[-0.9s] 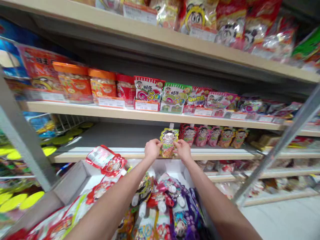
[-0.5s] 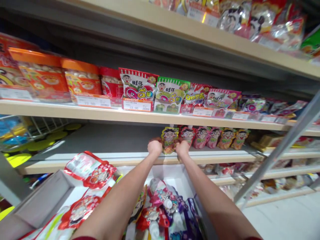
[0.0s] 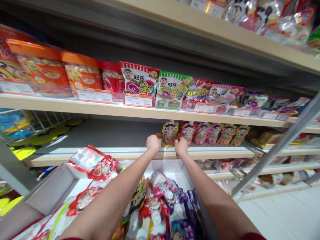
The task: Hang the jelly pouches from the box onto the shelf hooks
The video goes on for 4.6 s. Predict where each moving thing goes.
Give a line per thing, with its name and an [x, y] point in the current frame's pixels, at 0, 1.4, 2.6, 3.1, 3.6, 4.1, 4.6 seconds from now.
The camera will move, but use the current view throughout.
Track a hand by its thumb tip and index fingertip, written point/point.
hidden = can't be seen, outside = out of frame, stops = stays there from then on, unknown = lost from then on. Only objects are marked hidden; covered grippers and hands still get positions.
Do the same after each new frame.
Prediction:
yellow-green jelly pouch: hidden [122, 186] [130, 184] [132, 181] [139, 172] [141, 173] [167, 147]
left hand: [161, 138]/[162, 136] [116, 201]/[124, 197] [120, 169]/[125, 169] [121, 171]/[123, 176] [127, 176]/[129, 180] [132, 175]/[132, 179] [158, 149]/[158, 151]
right hand: [177, 139]/[176, 135] [136, 196]/[128, 187] [145, 171]/[141, 174] [146, 173]/[143, 177] [151, 168]/[149, 173] [153, 169]/[153, 175] [177, 148]/[175, 152]

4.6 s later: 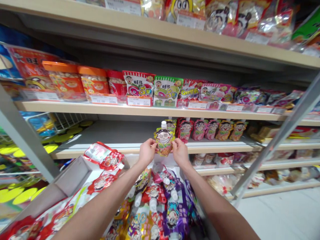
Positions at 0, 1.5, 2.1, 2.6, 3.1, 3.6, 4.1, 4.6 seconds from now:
yellow-green jelly pouch: [164, 141] [167, 131] stops
yellow-green jelly pouch: [142, 180] [142, 180] [138, 185] [140, 186] [134, 174] [139, 171] [137, 172] [142, 166]
left hand: [157, 143]/[157, 145] [153, 146]/[155, 144] [128, 195]/[140, 185] [137, 186]/[142, 181] [131, 164]/[133, 166] [132, 163]/[132, 158] [129, 160]/[129, 162] [134, 166]/[135, 167]
right hand: [174, 142]/[172, 146] [174, 141]/[172, 136] [144, 181]/[136, 182] [147, 179]/[139, 179] [138, 181]/[138, 170] [146, 169]/[143, 172] [148, 159]/[145, 163] [150, 161]/[149, 164]

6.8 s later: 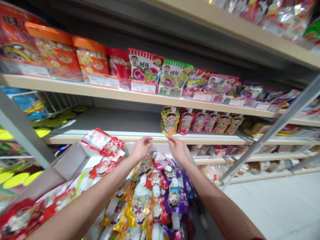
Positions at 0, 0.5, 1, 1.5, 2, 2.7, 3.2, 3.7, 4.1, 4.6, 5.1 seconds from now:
pink jelly pouch: [162, 162] [158, 166] [162, 156] [163, 156] [172, 149] [202, 126] [199, 123] stops
left hand: [151, 144]/[152, 140] [141, 173]/[145, 169] [154, 157]/[155, 148] [159, 151]/[161, 152] [166, 148]/[168, 150] [199, 130]/[196, 126] [197, 129]/[195, 124] [194, 131]/[194, 127] [166, 147]/[166, 140] [146, 176]/[154, 170] [146, 178]/[155, 176]
right hand: [170, 142]/[166, 138] [162, 174]/[158, 164] [167, 146]/[165, 146] [173, 151]/[170, 154] [181, 151]/[179, 155] [210, 129]/[207, 132] [206, 128]/[202, 126] unknown

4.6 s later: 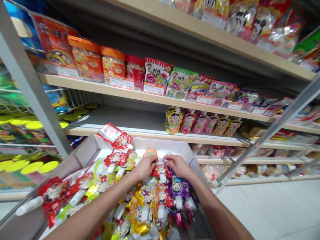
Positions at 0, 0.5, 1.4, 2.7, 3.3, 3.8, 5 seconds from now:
red jelly pouch: [161, 169] [160, 170] [161, 154] [159, 126] [160, 119] stops
left hand: [154, 164]/[160, 160] [154, 166]/[161, 165] [156, 149]/[160, 151] [151, 128]/[152, 129] unknown
right hand: [169, 162]/[163, 159] [167, 177]/[158, 166] [170, 146]/[165, 146] [167, 125]/[163, 126] [166, 122]/[164, 123] [162, 125]/[162, 123] [152, 165]/[147, 161]

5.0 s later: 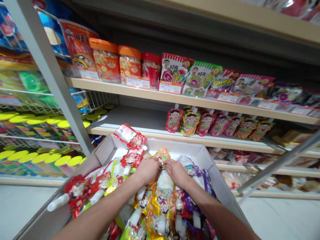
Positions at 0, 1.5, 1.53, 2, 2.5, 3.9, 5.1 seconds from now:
orange jelly pouch: [162, 160] [163, 157] [162, 157] [156, 129] [157, 118] stops
red jelly pouch: [130, 137] [130, 137] [130, 137] [130, 137] [130, 137] [131, 140] [143, 145]
left hand: [158, 166]/[160, 167] [159, 148]/[162, 152] [159, 148]/[161, 151] [148, 129]/[150, 133] [147, 119]/[150, 118] [118, 135]/[119, 131] [146, 148]/[149, 145]
right hand: [168, 169]/[162, 164] [171, 154]/[170, 158] [171, 153]/[170, 158] [165, 129]/[163, 132] [163, 120]/[161, 120] [144, 148]/[143, 144] [158, 144]/[160, 140]

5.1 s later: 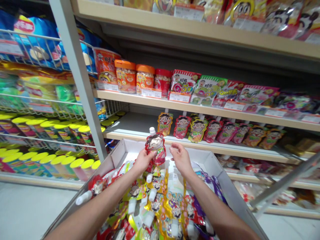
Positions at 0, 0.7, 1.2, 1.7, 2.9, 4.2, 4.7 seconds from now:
red jelly pouch: [155, 149] [171, 148] [182, 130] [181, 127] stops
red jelly pouch: hidden hidden hidden hidden [146, 162] [150, 161] [159, 157]
left hand: [158, 152]/[160, 150] [166, 150]/[169, 149] [173, 132]/[174, 132] [174, 131]/[174, 129] [143, 163]/[144, 156] [144, 150]/[144, 146] [151, 151]/[153, 152]
right hand: [169, 148]/[170, 145] [177, 152]/[177, 153] [188, 136]/[187, 136] [186, 132]/[184, 132] [153, 171]/[148, 165] [158, 168]/[155, 156] [168, 153]/[163, 151]

